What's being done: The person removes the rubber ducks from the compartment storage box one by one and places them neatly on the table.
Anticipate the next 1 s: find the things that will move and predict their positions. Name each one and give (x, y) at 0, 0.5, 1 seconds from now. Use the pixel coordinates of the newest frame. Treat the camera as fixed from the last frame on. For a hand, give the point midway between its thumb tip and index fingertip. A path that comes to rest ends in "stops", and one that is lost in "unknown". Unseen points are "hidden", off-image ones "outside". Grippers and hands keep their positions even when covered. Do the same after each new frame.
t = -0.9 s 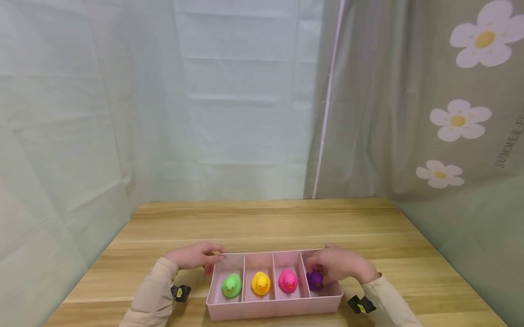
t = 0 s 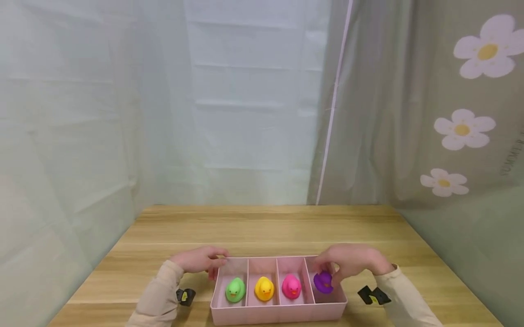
purple rubber duck: (323, 282) (324, 262) (321, 245)
right hand: (317, 282) (320, 263) (316, 247)

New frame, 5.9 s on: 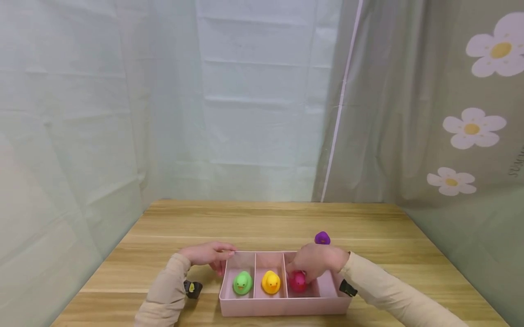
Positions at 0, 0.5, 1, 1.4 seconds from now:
pink rubber duck: (298, 281) (299, 267) (300, 258) (300, 254)
right hand: (291, 282) (292, 266) (293, 258) (294, 254)

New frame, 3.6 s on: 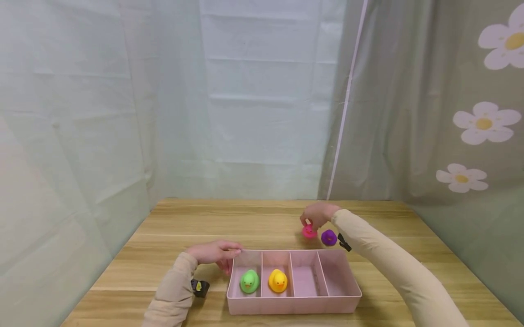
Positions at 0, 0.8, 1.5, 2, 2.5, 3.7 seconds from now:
right hand: (303, 231) (302, 232) (305, 224) (291, 231) (276, 257) (268, 281)

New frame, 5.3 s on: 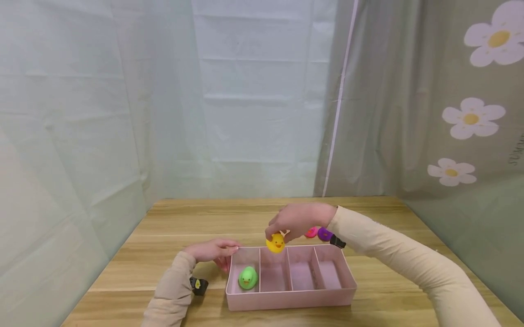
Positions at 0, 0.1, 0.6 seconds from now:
right hand: (270, 244) (271, 242) (275, 235)

